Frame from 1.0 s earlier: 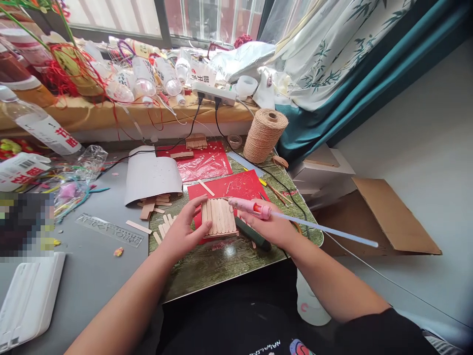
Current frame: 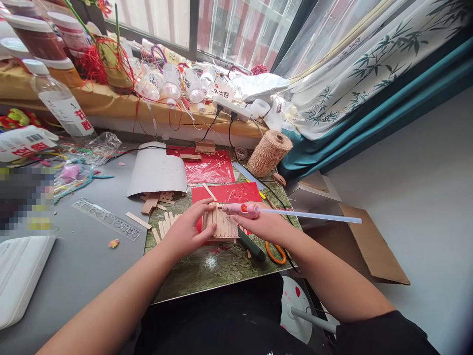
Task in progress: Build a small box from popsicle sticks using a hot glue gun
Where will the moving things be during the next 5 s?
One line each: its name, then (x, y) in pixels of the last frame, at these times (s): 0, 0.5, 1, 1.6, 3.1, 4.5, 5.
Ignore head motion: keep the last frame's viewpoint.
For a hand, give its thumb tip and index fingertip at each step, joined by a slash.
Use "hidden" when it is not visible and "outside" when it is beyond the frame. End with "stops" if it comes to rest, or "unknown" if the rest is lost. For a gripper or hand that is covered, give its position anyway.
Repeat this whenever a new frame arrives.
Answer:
pink hot glue gun: (244, 210) (245, 219) (249, 230) (275, 213) (275, 207) stops
wooden popsicle stick: hidden hidden hidden hidden (177, 225) (224, 220) (225, 222)
left hand: (213, 225)/(216, 208) (213, 224)/(216, 209) (213, 224)/(216, 209) (194, 206)/(196, 191) (185, 237)/(184, 209) (223, 229)/(226, 212) (223, 235)/(226, 204)
right hand: (234, 218)/(224, 210) (238, 228)/(228, 222) (241, 240)/(240, 245) (262, 219)/(258, 205) (268, 211)/(264, 209) stops

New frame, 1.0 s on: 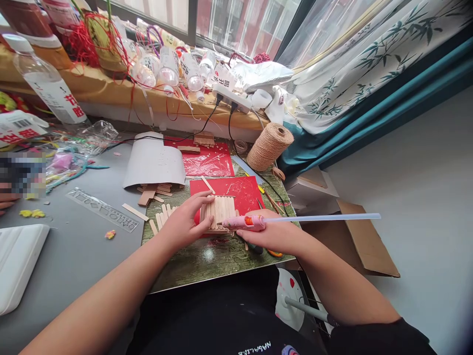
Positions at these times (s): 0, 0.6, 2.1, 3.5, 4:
pink hot glue gun: (248, 223) (274, 207) (273, 201) stops
wooden popsicle stick: hidden hidden (174, 218) (222, 213) (223, 214)
left hand: (211, 217)/(214, 201) (192, 198)/(194, 183) (182, 230)/(182, 202) (221, 221)/(224, 205) (221, 228)/(224, 197)
right hand: (239, 233)/(238, 237) (260, 212)/(256, 199) (267, 204)/(262, 203) stops

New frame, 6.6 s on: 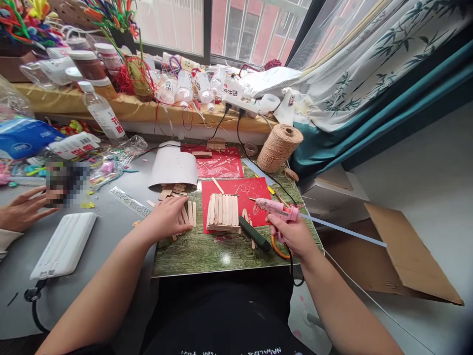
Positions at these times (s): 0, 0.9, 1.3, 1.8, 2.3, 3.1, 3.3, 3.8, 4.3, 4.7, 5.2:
pink hot glue gun: (278, 209) (286, 212) (285, 212) (282, 212) (283, 212) (284, 211) (283, 212) (281, 212) (281, 212) (254, 202) (251, 198)
wooden popsicle stick: hidden (186, 213) (186, 210) (229, 209) (229, 209) hidden hidden hidden hidden hidden hidden
left hand: (189, 224)/(189, 198) (192, 223)/(190, 202) (189, 220)/(187, 198) (230, 224)/(231, 196) (229, 222)/(231, 195) (225, 220)/(233, 196) (219, 227)/(234, 213) (219, 227)/(232, 218) (218, 227)/(223, 198) (218, 226)/(228, 210) (220, 225)/(228, 210)
right hand: (267, 214)/(262, 210) (276, 216)/(272, 216) (277, 216)/(271, 214) (274, 217)/(269, 211) (274, 217)/(270, 212) (276, 217)/(269, 208) (276, 217)/(270, 210) (274, 216)/(268, 209) (272, 217)/(265, 208) (248, 210)/(248, 214) (245, 208)/(246, 213)

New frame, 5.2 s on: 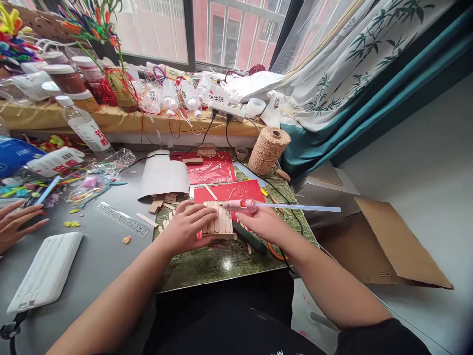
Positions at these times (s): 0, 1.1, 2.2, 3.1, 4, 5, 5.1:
pink hot glue gun: (243, 204) (248, 224) (278, 219) (277, 219) (275, 218) (258, 212) (254, 210)
wooden popsicle stick: hidden hidden (184, 215) (226, 219) (224, 216) hidden hidden
left hand: (213, 234)/(220, 218) (213, 234)/(220, 217) (188, 227)/(184, 205) (222, 233)/(227, 213) (222, 224)/(225, 201) (222, 227)/(226, 207) (222, 227)/(226, 207)
right hand: (237, 214)/(239, 220) (244, 233)/(232, 227) (269, 226)/(262, 215) (269, 226)/(261, 215) (266, 226)/(259, 216) (250, 222)/(246, 217) (247, 221)/(244, 217)

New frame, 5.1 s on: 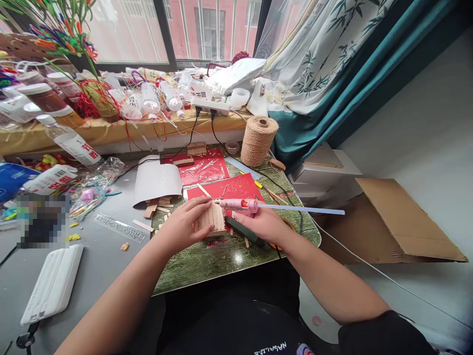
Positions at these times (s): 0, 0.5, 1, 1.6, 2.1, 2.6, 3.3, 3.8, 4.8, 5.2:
pink hot glue gun: (242, 205) (237, 202) (237, 207) (242, 220) (268, 206) (266, 208) stops
left hand: (212, 225)/(214, 205) (211, 225)/(214, 203) (209, 225)/(214, 203) (209, 225)/(214, 203) (170, 233)/(166, 215) (170, 235)/(167, 215) (167, 244)/(170, 223) (171, 254)/(173, 228) (167, 252)/(170, 229) (169, 249)/(168, 224)
right hand: (235, 216)/(233, 213) (232, 212)/(227, 209) (230, 218)/(226, 214) (242, 232)/(231, 226) (257, 213)/(254, 206) (256, 216)/(253, 208) (257, 218)/(251, 206) (257, 219)/(253, 209) stops

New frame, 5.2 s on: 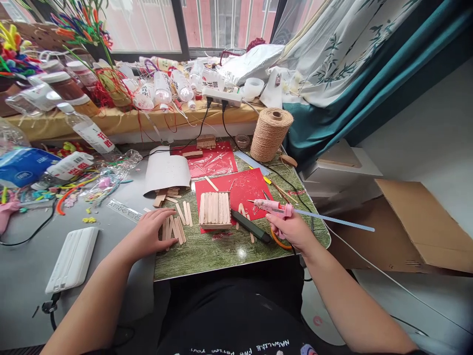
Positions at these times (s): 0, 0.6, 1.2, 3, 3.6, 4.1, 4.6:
pink hot glue gun: (274, 207) (273, 208) (271, 209) (270, 211) (259, 204) (249, 198) (249, 201)
wooden popsicle stick: (165, 229) (164, 234) (222, 209) hidden hidden hidden hidden
left hand: (176, 238)/(176, 214) (169, 247)/(173, 221) (222, 225)/(222, 200) (217, 224)/(225, 213) stops

